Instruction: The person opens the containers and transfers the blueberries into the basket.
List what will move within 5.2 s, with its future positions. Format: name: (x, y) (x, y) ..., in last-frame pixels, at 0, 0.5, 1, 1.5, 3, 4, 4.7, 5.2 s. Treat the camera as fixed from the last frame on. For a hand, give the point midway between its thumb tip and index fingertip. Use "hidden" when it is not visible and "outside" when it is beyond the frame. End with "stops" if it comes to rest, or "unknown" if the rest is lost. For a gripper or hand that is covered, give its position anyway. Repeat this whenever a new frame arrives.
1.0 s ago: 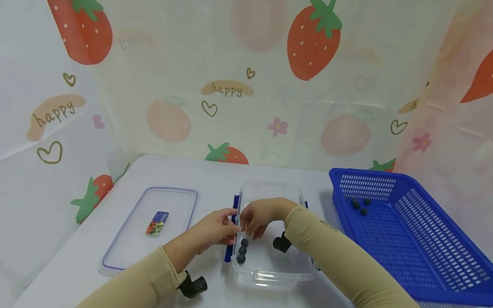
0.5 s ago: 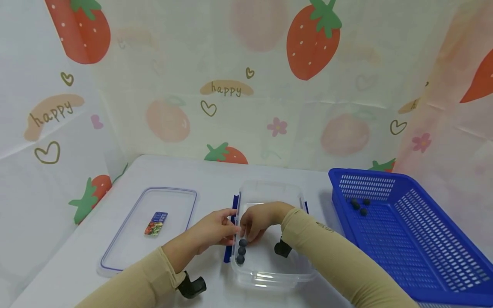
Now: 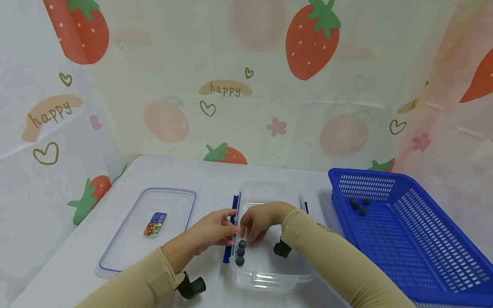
dark blueberry: (243, 245) (242, 230) (243, 224) (255, 202) (354, 183) hidden hidden (369, 249)
right hand: (243, 233) (241, 229) (241, 222) (253, 200) (344, 183) (322, 174) (256, 201) (241, 229)

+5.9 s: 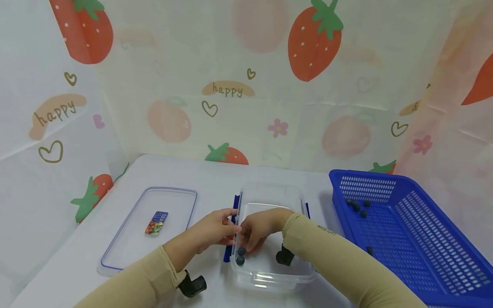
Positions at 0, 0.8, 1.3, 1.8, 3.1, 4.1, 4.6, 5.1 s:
dark blueberry: (242, 251) (247, 231) (250, 219) (281, 188) (362, 191) (359, 206) (357, 213) (357, 213)
right hand: (242, 242) (240, 227) (248, 217) (276, 189) (351, 191) (295, 181) (252, 209) (244, 237)

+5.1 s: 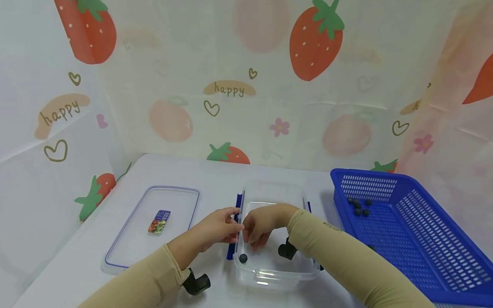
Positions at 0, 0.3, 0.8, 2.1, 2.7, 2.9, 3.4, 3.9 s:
dark blueberry: (243, 258) (243, 258) (244, 253) (247, 226) (276, 198) (292, 187) (340, 178) (364, 189)
right hand: (246, 235) (246, 244) (244, 240) (246, 222) (272, 197) (287, 187) (330, 178) (353, 188)

